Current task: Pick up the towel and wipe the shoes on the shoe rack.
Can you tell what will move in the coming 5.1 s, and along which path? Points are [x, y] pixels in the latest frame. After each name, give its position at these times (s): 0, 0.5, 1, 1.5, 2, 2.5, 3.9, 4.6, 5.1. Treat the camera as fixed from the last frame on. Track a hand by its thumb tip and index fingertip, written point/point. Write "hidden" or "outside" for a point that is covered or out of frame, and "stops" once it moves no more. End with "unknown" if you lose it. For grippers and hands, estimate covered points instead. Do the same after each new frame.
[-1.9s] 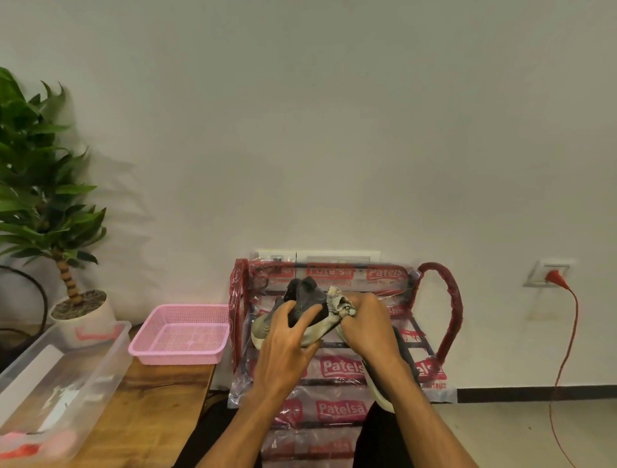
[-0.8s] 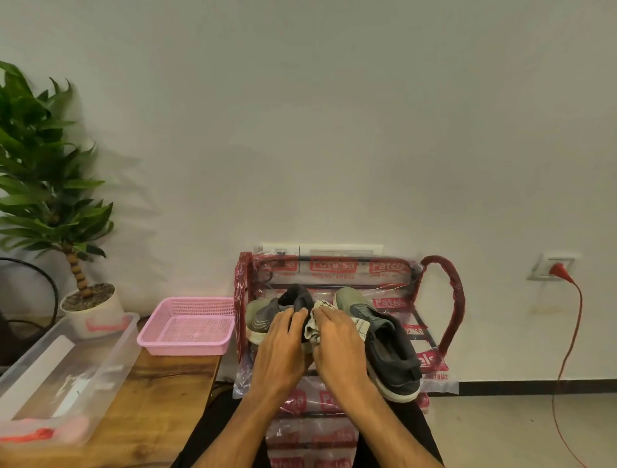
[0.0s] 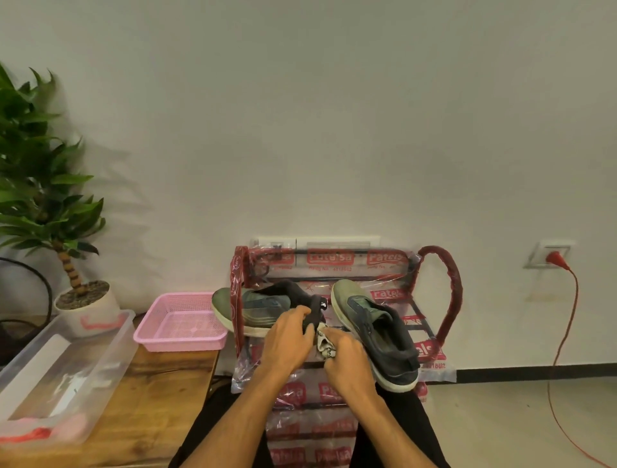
white checked towel: [327, 344] [341, 328] [339, 315] [319, 329] [311, 341] [323, 341] [336, 341] [323, 327] [323, 321]
grey-green sneaker: [268, 309] [282, 311] [299, 314] [292, 315] [277, 314] [285, 310] [293, 308] [293, 312] [292, 316]
left hand: [312, 320]/[309, 303] [312, 324]/[315, 313] [300, 335]/[312, 324] [293, 361]/[293, 351] [281, 367]/[274, 330] [287, 360]/[292, 325] [308, 339]/[306, 317] [308, 342]/[305, 320] [300, 344]/[299, 321]
right hand: [334, 353]/[314, 337] [348, 338]/[336, 317] [346, 331]/[331, 312] [332, 347]/[310, 325] [307, 383]/[289, 338] [328, 382]/[305, 334] [328, 388]/[317, 337] [333, 343]/[330, 304] [336, 335]/[319, 315]

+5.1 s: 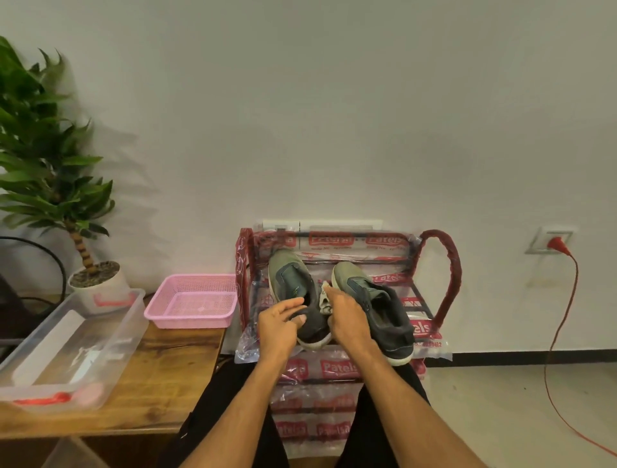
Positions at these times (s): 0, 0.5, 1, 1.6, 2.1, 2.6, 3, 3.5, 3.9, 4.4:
white checked towel: [326, 300] [318, 303] [305, 311] [300, 302] [306, 297] [306, 287] [295, 299] [305, 299] [290, 297] [299, 292]
grey-green sneaker: [296, 294] [290, 298] [279, 296] [271, 295] [285, 293] stops
left hand: [304, 321]/[303, 299] [275, 322]/[278, 302] [277, 324]/[264, 300] [308, 364]/[301, 322] [305, 369]/[320, 329] [305, 357]/[322, 326] [306, 354]/[318, 328] [305, 359]/[325, 331] [293, 350]/[310, 323] [297, 347]/[316, 324]
right hand: [338, 313]/[322, 294] [329, 316]/[319, 322] [304, 335]/[288, 304] [308, 309]/[290, 293] [317, 308]/[295, 286] [317, 294]/[297, 266] [311, 312]/[280, 298] [319, 304]/[295, 292] [303, 307]/[283, 301] [309, 305]/[292, 297]

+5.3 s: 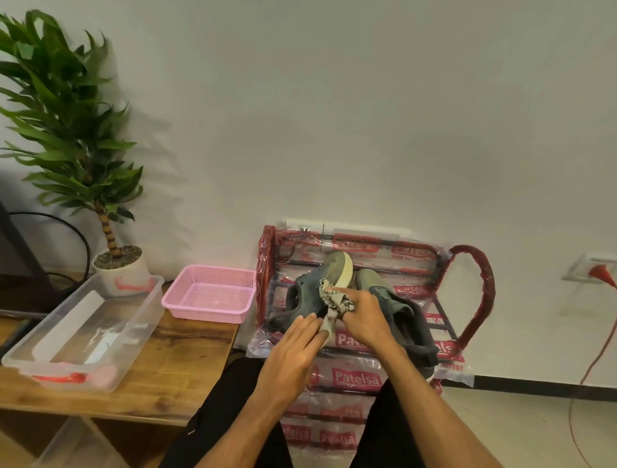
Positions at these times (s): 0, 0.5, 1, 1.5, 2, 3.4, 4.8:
white checked towel: [335, 302] [306, 310] [321, 302] [319, 313] [331, 309] [334, 315] [371, 278]
grey-green sneaker: [313, 293] [297, 292] [312, 294] [318, 293] [324, 295] [330, 296] [338, 284]
left hand: [311, 358]/[328, 331] [300, 356]/[292, 319] [308, 365]/[315, 327] [311, 361]/[320, 329] [310, 368]/[325, 335] [313, 356]/[305, 307] [343, 258]/[345, 245]
right hand: [346, 312]/[324, 295] [311, 323]/[294, 302] [328, 311]/[312, 302] [330, 324]/[306, 305] [341, 320]/[322, 303] [337, 350]/[323, 308] [375, 302]/[378, 255]

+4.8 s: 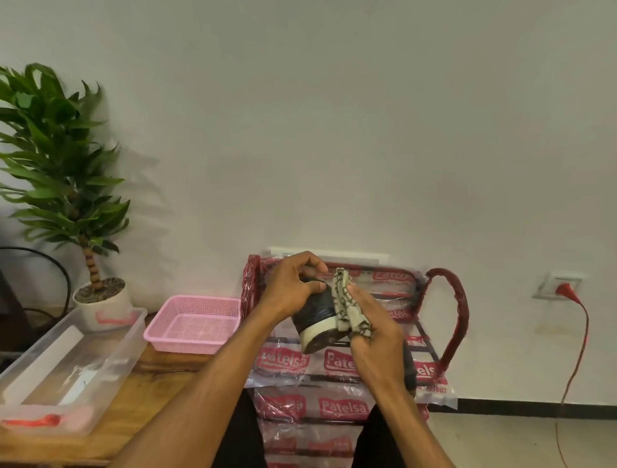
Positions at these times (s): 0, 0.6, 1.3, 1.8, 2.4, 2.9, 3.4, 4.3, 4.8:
white checked towel: [349, 304] [313, 338] [310, 336] [338, 287] [323, 288] [323, 284] [340, 281] [347, 303] [337, 287]
grey-green sneaker: [318, 311] [290, 369] [293, 360] [306, 300] [309, 298] [303, 294] [313, 288] [318, 315] [319, 317]
left hand: [323, 285]/[324, 273] [264, 342]/[277, 334] [309, 415]/[268, 355] [315, 321]/[288, 278] [313, 307]/[305, 279] [308, 302]/[302, 282] [318, 293]/[315, 274] [328, 328]/[323, 290] [329, 329]/[316, 291]
right hand: [354, 327]/[354, 281] [319, 358]/[302, 329] [322, 354]/[310, 352] [344, 313]/[340, 274] [322, 306]/[320, 271] [320, 299]/[315, 273] [341, 302]/[336, 266] [348, 325]/[346, 283] [338, 317]/[326, 278]

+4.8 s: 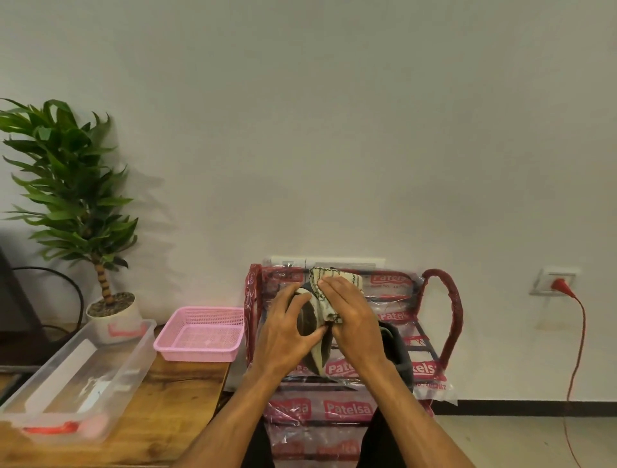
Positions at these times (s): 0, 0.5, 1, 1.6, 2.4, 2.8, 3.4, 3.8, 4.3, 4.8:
white checked towel: [333, 290] [325, 293] [346, 279] [336, 319] [337, 303] [335, 300] [327, 312] [322, 317] [318, 320] [364, 282]
grey-green sneaker: [317, 318] [316, 316] [313, 318] [308, 318] [317, 315] [306, 318] [305, 319] [299, 320] [295, 321] [325, 314]
left hand: [326, 330]/[312, 294] [325, 321]/[307, 293] [320, 326]/[301, 295] [321, 320]/[298, 290] [323, 313]/[302, 278] [313, 319]/[285, 288] [313, 318]/[291, 291] [308, 318]/[281, 291] [306, 327]/[280, 299] [341, 347]/[329, 316]
right hand: [335, 318]/[322, 281] [330, 319]/[312, 284] [347, 296]/[346, 263] [345, 337]/[332, 302] [331, 316]/[326, 294] [344, 324]/[333, 282] [330, 327]/[316, 306] [325, 328]/[314, 320] [323, 337]/[310, 321] [362, 299]/[366, 263]

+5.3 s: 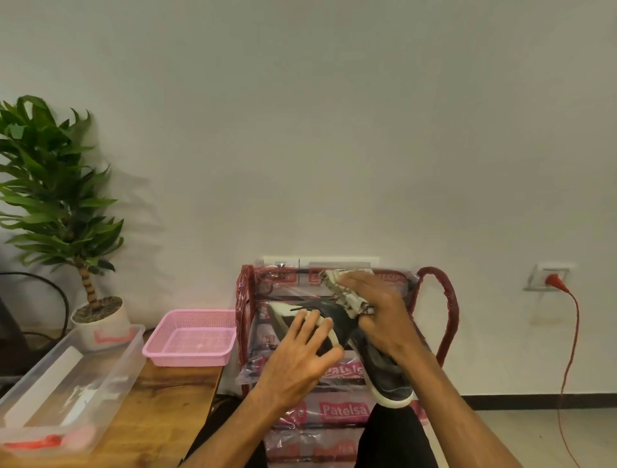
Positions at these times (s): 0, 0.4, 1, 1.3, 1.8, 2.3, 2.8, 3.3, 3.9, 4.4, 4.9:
white checked towel: [347, 290] [335, 311] [359, 311] [352, 342] [339, 362] [344, 366] [343, 359] [341, 339] [335, 362] [337, 343] [339, 349]
grey-green sneaker: [310, 322] [299, 325] [307, 305] [316, 323] [304, 350] stops
left hand: [329, 352]/[332, 340] [317, 353]/[318, 341] [322, 343]/[311, 327] [339, 369]/[321, 346] [308, 402]/[303, 378] [310, 350]/[311, 319] [311, 334]/[325, 317] [316, 334]/[332, 317] [313, 326]/[324, 322] [313, 324]/[321, 313] [316, 328]/[325, 318]
right hand: [354, 308]/[339, 279] [339, 332]/[325, 305] [365, 329]/[353, 320] [352, 353]/[340, 345] [342, 368]/[338, 367] [346, 371]/[342, 370] [350, 365]/[343, 367] [344, 350]/[334, 347] [339, 393]/[320, 368] [346, 360]/[335, 359] [345, 364]/[334, 359]

